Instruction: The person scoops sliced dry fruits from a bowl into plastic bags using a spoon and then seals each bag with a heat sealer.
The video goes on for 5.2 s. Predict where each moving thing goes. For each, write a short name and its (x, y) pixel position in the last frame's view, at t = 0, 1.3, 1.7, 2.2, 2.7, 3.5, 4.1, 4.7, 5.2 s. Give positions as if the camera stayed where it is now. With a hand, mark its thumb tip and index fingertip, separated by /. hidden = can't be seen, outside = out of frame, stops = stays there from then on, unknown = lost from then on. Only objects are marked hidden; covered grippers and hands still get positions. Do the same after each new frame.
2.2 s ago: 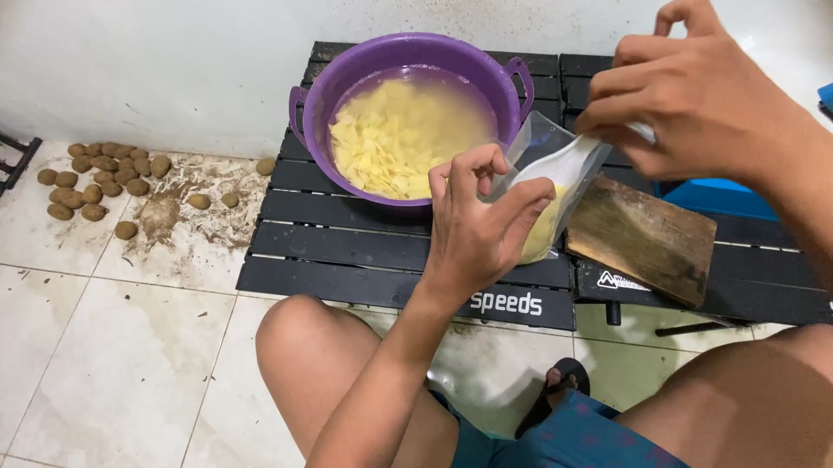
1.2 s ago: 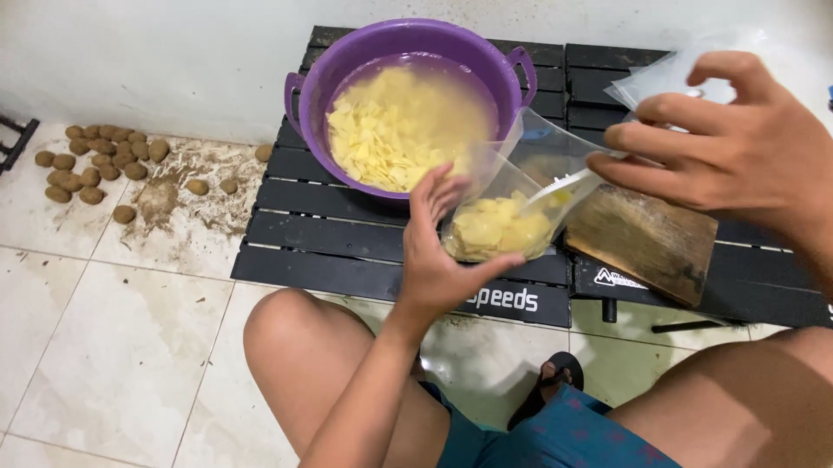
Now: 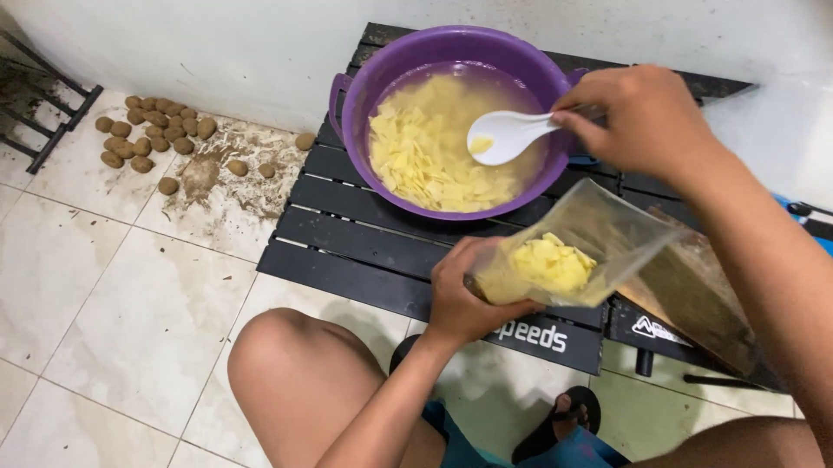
clear plastic bag of yellow slices: (573, 254) (560, 253) (562, 243) (555, 241) (557, 241) (544, 242) stops
white plastic spoon: (527, 129) (539, 153) (528, 171) (519, 169) (587, 112) (622, 244) (644, 229) (688, 267) (685, 283)
left hand: (540, 301)/(505, 245) (537, 309)/(499, 244) (536, 296)/(508, 244) (523, 283)/(502, 238) (522, 279)/(500, 234) (517, 278)/(502, 242) (491, 247)/(495, 234) (481, 235)/(490, 242) (481, 229)/(496, 246)
right hand: (558, 118)/(554, 113) (577, 132)/(571, 138) (556, 149)/(558, 156) (542, 148)/(546, 154) (627, 95)/(626, 91) (670, 210)/(659, 221) (713, 234)/(699, 222) (720, 266)/(726, 265) (587, 248)/(601, 205)

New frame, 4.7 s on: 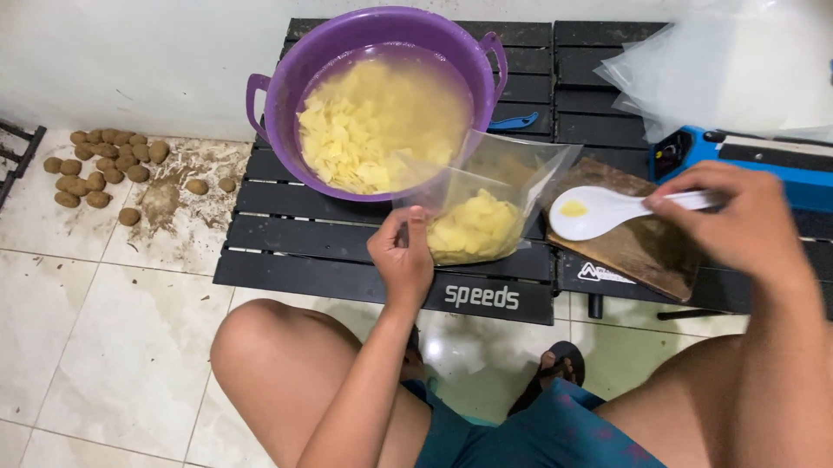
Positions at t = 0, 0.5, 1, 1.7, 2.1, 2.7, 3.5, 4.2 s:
clear plastic bag of yellow slices: (479, 202) (481, 203) (476, 205) (483, 222) (484, 219) (552, 125) (511, 50) (509, 54)
left hand: (418, 210)/(430, 216) (415, 205)/(434, 219) (400, 196)/(428, 211) (459, 231)/(444, 225) (457, 209)/(452, 210) (485, 128)/(511, 124) (465, 84)/(512, 33) (482, 87)/(527, 34)
right hand: (649, 203)/(654, 201) (516, 206)/(525, 163) (533, 187)/(522, 188) (503, 210)/(518, 201) (510, 195)/(521, 201) (514, 46)/(523, 63) (441, 16)/(474, 22) (453, 39)/(484, 4)

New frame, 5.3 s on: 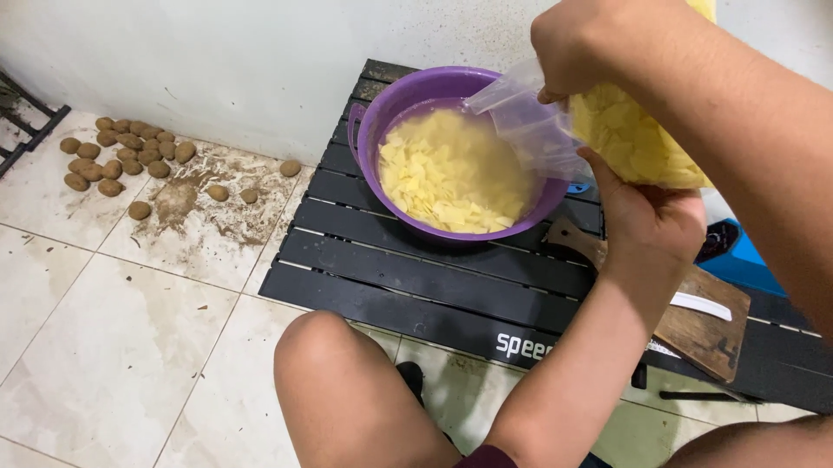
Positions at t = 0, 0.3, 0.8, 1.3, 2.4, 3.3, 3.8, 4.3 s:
clear plastic bag of yellow slices: (599, 127) (604, 131) (613, 135) (620, 151) (572, 262) (560, 242) (560, 245) (554, 247)
white plastic spoon: (681, 299) (681, 299) (681, 299) (681, 299) (681, 299) (645, 320) (731, 270) (660, 213)
left hand: (579, 146)/(622, 114) (583, 149)/(622, 118) (574, 152)/(616, 123) (573, 158)/(604, 143) (527, 251)/(539, 232) (560, 296)/(512, 244) (553, 306)/(525, 248) (552, 304)/(521, 248)
right hand: (545, 101)/(581, 75) (552, 103)/(590, 80) (551, 97)/(596, 88) (581, 94)/(631, 99) (604, 253)/(598, 249) (610, 343)/(616, 376) (730, 316)/(710, 329) (738, 261)/(708, 244)

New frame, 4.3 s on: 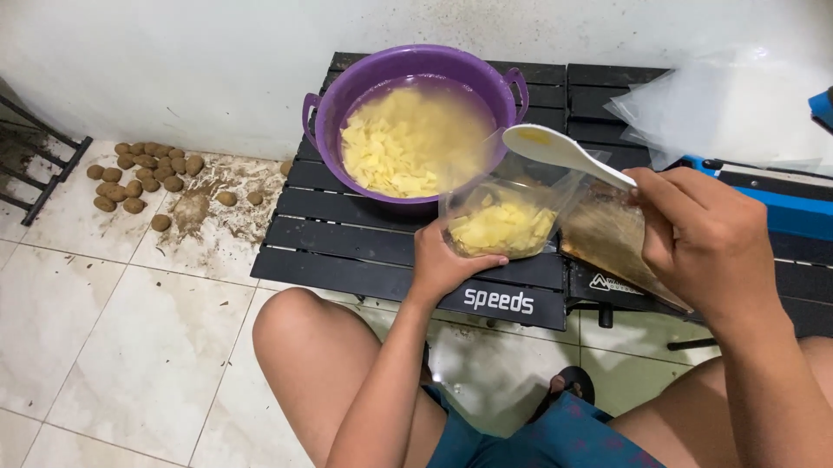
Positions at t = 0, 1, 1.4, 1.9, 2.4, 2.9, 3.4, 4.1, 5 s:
clear plastic bag of yellow slices: (505, 205) (516, 206) (515, 210) (515, 205) (518, 205) (510, 216) (516, 217) (513, 221) (511, 232)
white plastic spoon: (573, 156) (534, 185) (570, 171) (645, 223) (632, 218) stops
left hand: (506, 258)/(477, 210) (507, 188)/(487, 182) (491, 188)/(473, 193) (500, 221)/(480, 201) (506, 234)/(493, 196) (496, 215)/(492, 214) (479, 204)/(481, 213) (514, 239)/(503, 225) (498, 224)/(486, 216)
right hand: (658, 193)/(628, 181) (593, 197)/(608, 222) (639, 177)/(625, 172) (704, 229)/(694, 231) (563, 251)/(578, 174) (538, 223)/(544, 223) (550, 206)/(547, 210) (533, 236)/(538, 232) (533, 224)/(537, 214)

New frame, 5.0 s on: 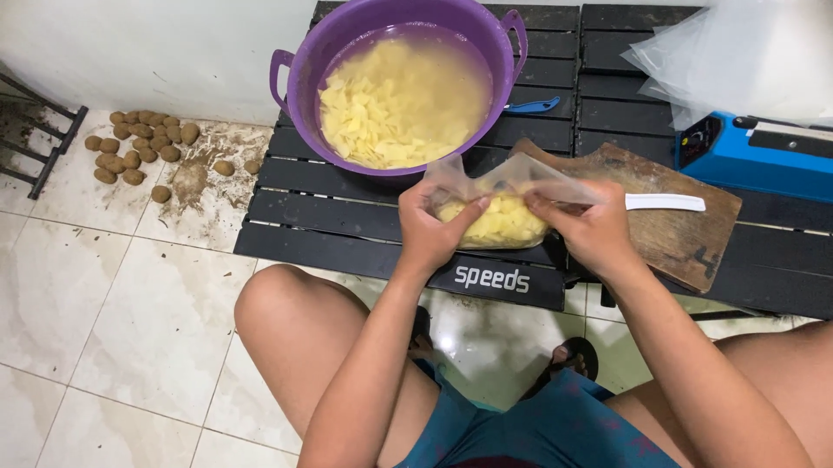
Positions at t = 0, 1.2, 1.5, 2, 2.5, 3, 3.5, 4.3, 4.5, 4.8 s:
clear plastic bag of yellow slices: (501, 208) (505, 235) (506, 244) (509, 246) (514, 246) (514, 242) (513, 241) (519, 237) (515, 233) (510, 234)
left hand: (486, 200)/(473, 191) (447, 222)/(445, 231) (451, 236)/(450, 247) (446, 241)/(450, 252) (449, 271)/(445, 273) (445, 256)/(446, 268) (445, 260)/(447, 272) (449, 255)/(448, 265) (443, 249)/(442, 259) (439, 247)/(436, 260)
right hand: (527, 198)/(532, 187) (573, 237)/(544, 245) (572, 248)/(542, 255) (578, 237)/(546, 250) (587, 226)/(568, 229) (594, 228)/(573, 235) (596, 224)/(576, 233) (595, 223)/(590, 234) (587, 256)/(588, 230) (584, 271)/(590, 242)

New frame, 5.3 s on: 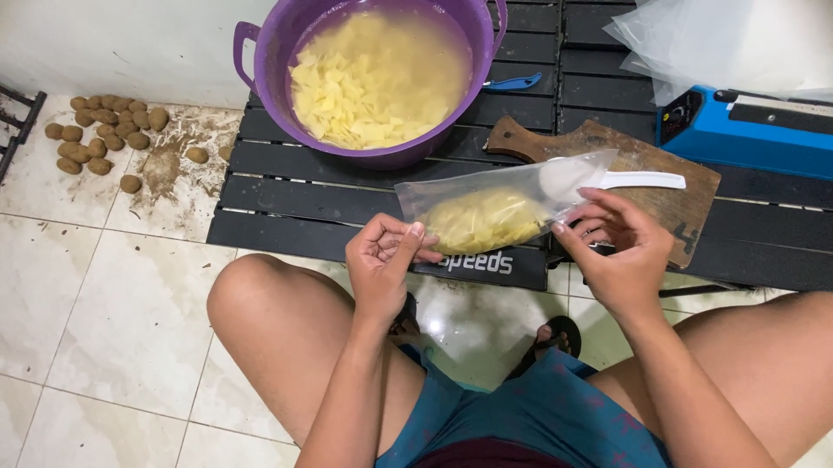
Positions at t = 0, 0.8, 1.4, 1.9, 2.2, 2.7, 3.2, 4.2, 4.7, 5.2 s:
clear plastic bag of yellow slices: (492, 211) (499, 219) (493, 218) (484, 220) (482, 226) (483, 225) (490, 204) (504, 198) (498, 207) (498, 201)
left hand: (421, 226)/(418, 239) (418, 225)/(416, 236) (416, 227)/(416, 239) (418, 239)/(421, 250) (419, 244)/(420, 255) (421, 228)/(419, 263) (428, 203)/(433, 220) (565, 219)/(527, 142) (556, 182)/(504, 178) (547, 178)/(537, 159)
right hand: (553, 229)/(583, 189) (560, 221)/(568, 221) (570, 211)/(559, 226) (564, 218)/(559, 259) (553, 217)/(554, 258) (560, 205)/(561, 250) (558, 192)/(563, 234) (559, 179)/(558, 224) (561, 175)/(561, 226) (560, 170)/(560, 224)

